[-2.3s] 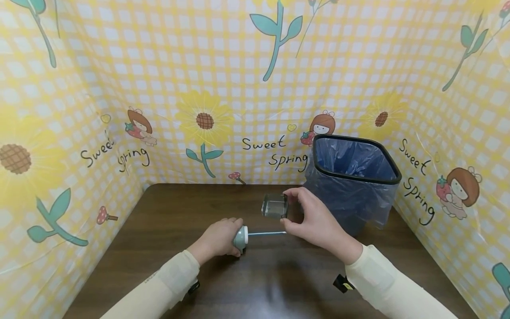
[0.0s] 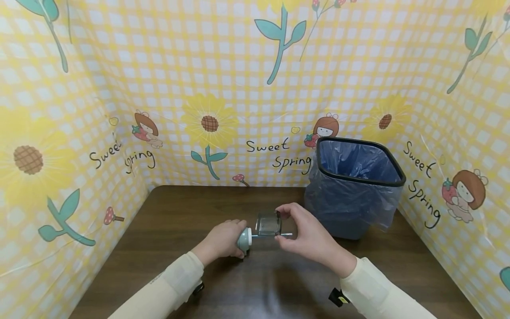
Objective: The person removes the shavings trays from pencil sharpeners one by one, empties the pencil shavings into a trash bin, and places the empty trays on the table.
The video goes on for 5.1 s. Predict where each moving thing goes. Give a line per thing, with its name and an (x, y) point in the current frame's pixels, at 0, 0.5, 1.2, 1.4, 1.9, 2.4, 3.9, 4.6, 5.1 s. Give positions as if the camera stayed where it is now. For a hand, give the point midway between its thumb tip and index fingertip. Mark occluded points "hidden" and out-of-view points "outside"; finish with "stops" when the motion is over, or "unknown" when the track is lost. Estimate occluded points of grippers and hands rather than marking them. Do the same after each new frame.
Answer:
smoky transparent shavings tray: (269, 224) (269, 229) (265, 237) (265, 240) (265, 244) (265, 249) (266, 258) stops
right hand: (267, 223) (267, 228) (263, 236) (263, 238) (263, 241) (263, 246) (263, 256) stops

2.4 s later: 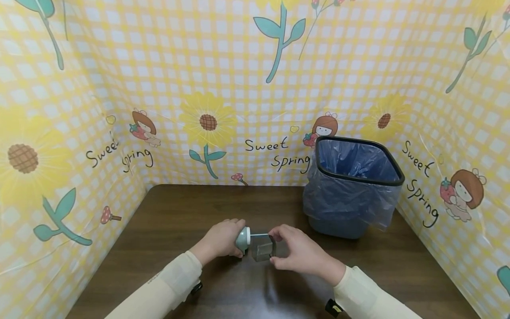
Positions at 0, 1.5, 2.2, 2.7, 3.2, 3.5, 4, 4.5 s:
smoky transparent shavings tray: (264, 248) (265, 258) (266, 260) stops
right hand: (262, 246) (261, 255) (262, 257) (262, 257) (262, 258) (262, 258) stops

